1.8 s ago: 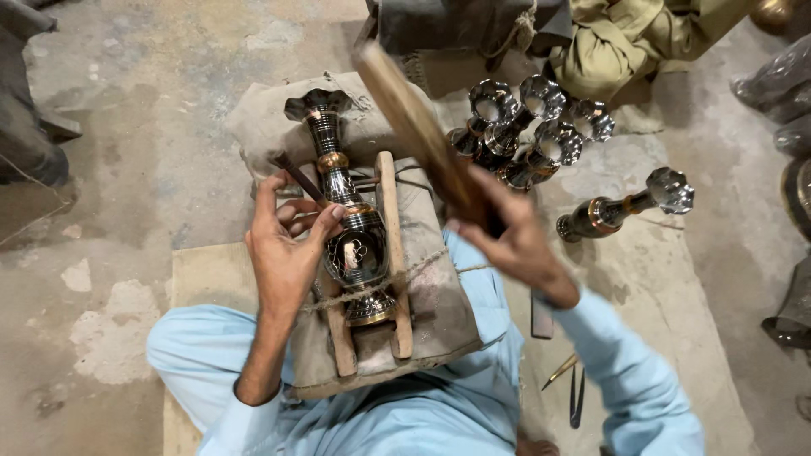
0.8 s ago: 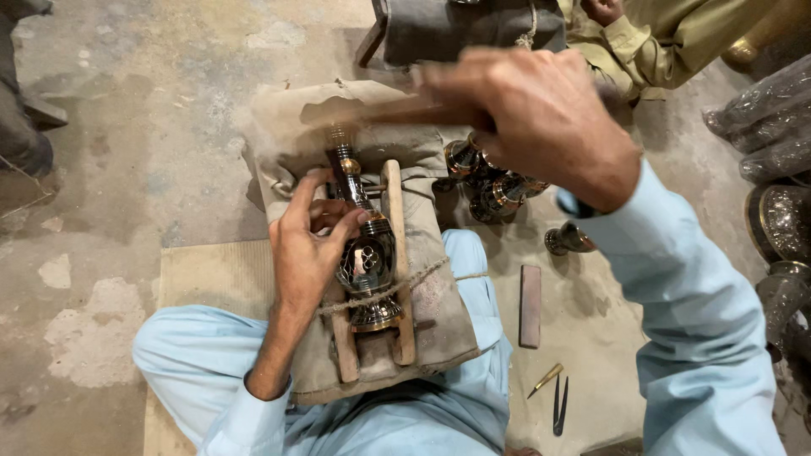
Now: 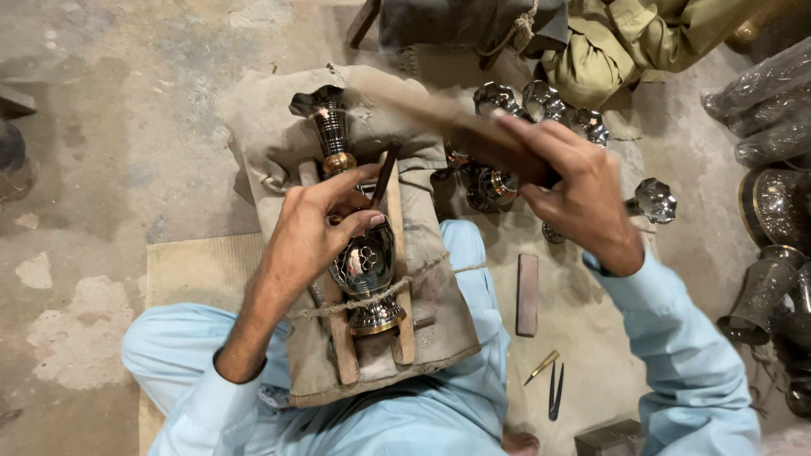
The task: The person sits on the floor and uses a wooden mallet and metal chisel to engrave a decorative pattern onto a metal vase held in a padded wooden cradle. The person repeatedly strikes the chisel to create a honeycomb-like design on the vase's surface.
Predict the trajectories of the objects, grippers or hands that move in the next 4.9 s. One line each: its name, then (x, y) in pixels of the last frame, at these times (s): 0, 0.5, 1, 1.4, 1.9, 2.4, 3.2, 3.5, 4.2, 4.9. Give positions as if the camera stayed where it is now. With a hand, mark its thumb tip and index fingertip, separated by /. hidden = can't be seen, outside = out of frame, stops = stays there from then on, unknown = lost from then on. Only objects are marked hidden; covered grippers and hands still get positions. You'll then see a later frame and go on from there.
wooden mallet stick: (463, 129) (520, 183) (499, 200) (487, 153) (436, 87) (372, 77) (302, 81) (375, 95) (436, 141) (501, 189)
dark metal chisel: (381, 181) (413, 197) (378, 184) (369, 170) (362, 172) (337, 177) (325, 185) (347, 182) (368, 190) (410, 213)
left hand: (381, 219)/(376, 165) (392, 226)/(415, 177) (382, 212)/(384, 159) (373, 211)/(361, 161) (371, 212)/(353, 161) (357, 210)/(332, 167) (355, 211)/(321, 179) (363, 219)/(337, 180) (371, 231)/(356, 188) (389, 249)/(406, 203)
right hand: (526, 172)/(501, 108) (537, 235)/(541, 170) (533, 251)/(526, 194) (541, 196)/(522, 141) (518, 115)/(465, 54) (458, 96)/(386, 29) (404, 112)/(329, 33) (433, 125)/(383, 63) (517, 175)/(472, 110) (528, 230)/(524, 192)

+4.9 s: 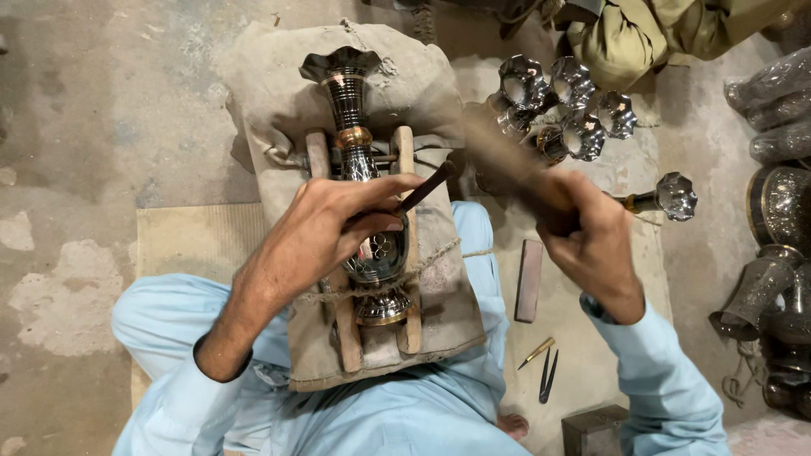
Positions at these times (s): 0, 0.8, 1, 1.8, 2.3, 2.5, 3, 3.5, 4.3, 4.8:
wooden mallet stick: (520, 171) (510, 193) (492, 184) (493, 121) (469, 111) (478, 94) (462, 92) (337, 60) (466, 125) (501, 157)
dark metal chisel: (422, 191) (398, 189) (385, 156) (393, 160) (388, 160) (386, 162) (367, 162) (322, 180) (387, 174) (426, 191)
left hand: (396, 229)/(419, 180) (383, 209)/(416, 179) (379, 203)/(378, 144) (385, 206)/(386, 147) (385, 208)/(380, 150) (386, 208)/(377, 151) (376, 203)/(357, 154) (362, 202)/(317, 173) (387, 215)/(373, 163) (401, 225)/(420, 182)
right hand: (542, 218)/(545, 178) (527, 241)/(539, 209) (512, 246)/(525, 197) (567, 171)/(544, 102) (554, 155)/(519, 89) (551, 154)/(503, 86) (542, 121)/(490, 65) (433, 85)/(370, 11) (555, 151)/(510, 86) (575, 217)/(563, 149)

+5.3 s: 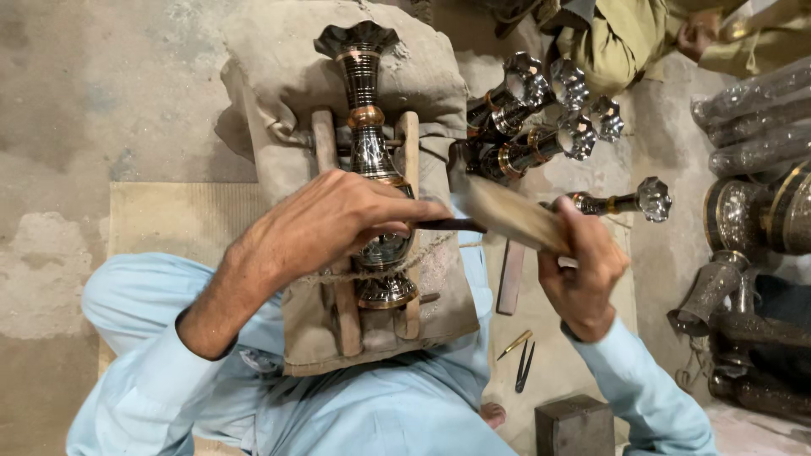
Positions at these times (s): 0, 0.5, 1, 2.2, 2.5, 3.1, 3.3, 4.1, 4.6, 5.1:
wooden mallet stick: (522, 219) (487, 204) (579, 105) (564, 63) (552, 55) (478, 72) (474, 72) (431, 55) (478, 78) (477, 123)
dark metal chisel: (446, 224) (401, 151) (410, 160) (388, 151) (382, 152) (362, 146) (346, 151) (311, 175) (351, 155) (396, 165)
left hand: (389, 226)/(444, 216) (389, 198)/(393, 137) (387, 199)/(407, 145) (384, 196)/(380, 140) (379, 197)/(373, 141) (372, 188)/(350, 139) (364, 185)/(335, 141) (351, 188)/(304, 163) (372, 187)/(341, 143) (387, 201)/(390, 150)
right hand: (545, 239)/(561, 208) (526, 249)/(519, 194) (575, 188)/(604, 129) (585, 153)/(589, 78) (596, 135)/(589, 43) (558, 83)/(515, 28) (542, 90)/(464, 17) (395, 47)/(312, 39) (516, 71)/(434, 35) (569, 153)/(539, 86)

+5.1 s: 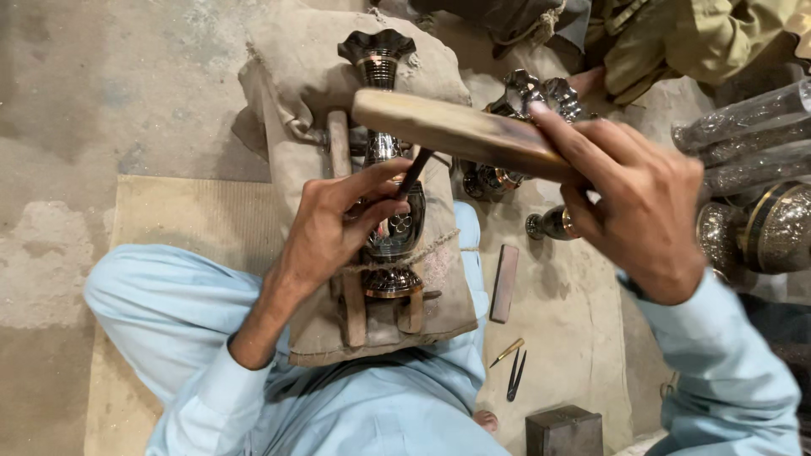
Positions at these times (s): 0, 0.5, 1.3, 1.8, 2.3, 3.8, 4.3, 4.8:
wooden mallet stick: (488, 139) (549, 204) (497, 194) (527, 139) (500, 109) (459, 82) (449, 92) (337, 125)
dark metal chisel: (412, 175) (442, 205) (406, 152) (406, 167) (389, 156) (324, 199) (327, 202) (319, 199)
left hand: (402, 208)/(407, 161) (394, 219)/(446, 193) (397, 195)/(401, 142) (392, 197)/(404, 149) (393, 196)/(385, 146) (361, 205)/(315, 181) (361, 208)/(320, 185) (360, 206)/(325, 191)
right hand: (569, 170)/(546, 109) (572, 226)/(593, 187) (554, 241)/(535, 180) (606, 161)/(588, 110) (581, 120)/(541, 68) (345, 145)/(336, 74) (329, 147)/(343, 110) (355, 114)/(297, 59)

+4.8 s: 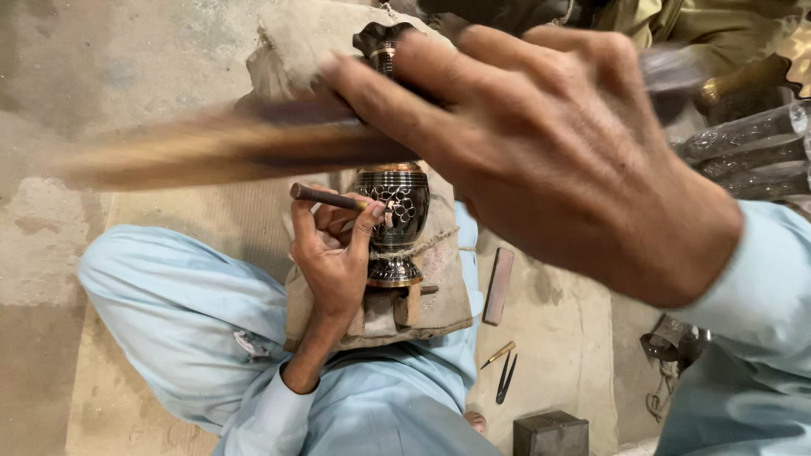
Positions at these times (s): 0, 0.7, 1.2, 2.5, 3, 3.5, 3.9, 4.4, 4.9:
wooden mallet stick: (380, 127) (467, 96) (503, 132) (539, 211) (525, 208) (501, 177) (524, 102) (495, 84) (511, 71)
dark metal chisel: (333, 199) (361, 178) (392, 174) (446, 214) (428, 181) (379, 162) (368, 168) (352, 180) (341, 142)
left hand: (373, 208)/(340, 191) (382, 201)/(359, 167) (397, 205)/(383, 161) (409, 226)/(455, 201) (414, 204)/(440, 169) (388, 201)/(373, 152) (380, 203)/(363, 159) (381, 208)/(349, 173) (369, 180)/(340, 137)
right hand: (396, 117)/(352, 62) (536, 111)/(488, 38) (548, 133)/(510, 85) (556, 232)/(584, 200) (555, 248)/(560, 208) (558, 220)/(536, 157) (578, 108)/(534, 58) (521, 81)/(463, 42) (573, 91)/(527, 22)

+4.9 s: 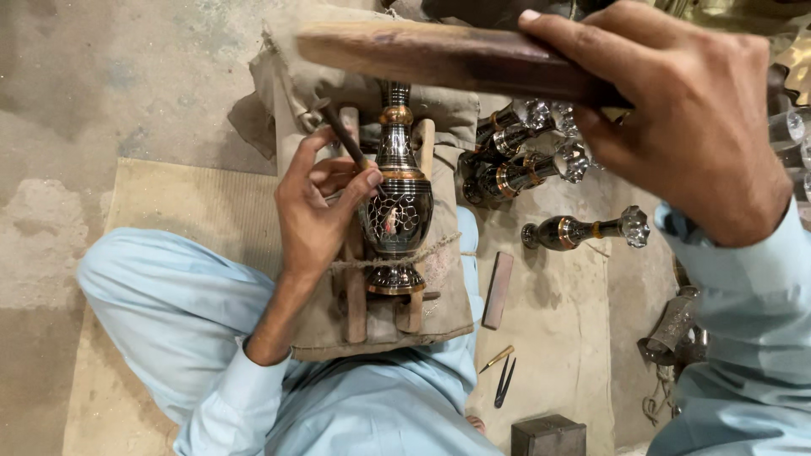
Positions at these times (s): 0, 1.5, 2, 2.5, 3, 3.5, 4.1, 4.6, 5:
wooden mallet stick: (520, 66) (522, 56) (547, 72) (602, 121) (603, 260) (540, 204) (497, 243) (477, 212) (473, 200)
dark metal chisel: (346, 138) (368, 135) (416, 151) (440, 175) (400, 165) (449, 209) (449, 232) (433, 202) (365, 171)
left hand: (373, 176)/(344, 133) (392, 179)/(364, 132) (401, 188)/(409, 137) (406, 198)/(439, 156) (398, 206)/(404, 144) (415, 227)/(453, 197) (405, 231)/(453, 220) (405, 217)/(431, 188) (386, 200)/(364, 163)
right hand: (583, 86)/(537, 15) (545, 69)/outside (609, 124)/(585, 45) (600, 182)/(621, 127) (499, 283)/(531, 267) (484, 289)/(512, 257) (498, 288)/(529, 261) (507, 272)/(530, 237) (518, 242)/(518, 183)

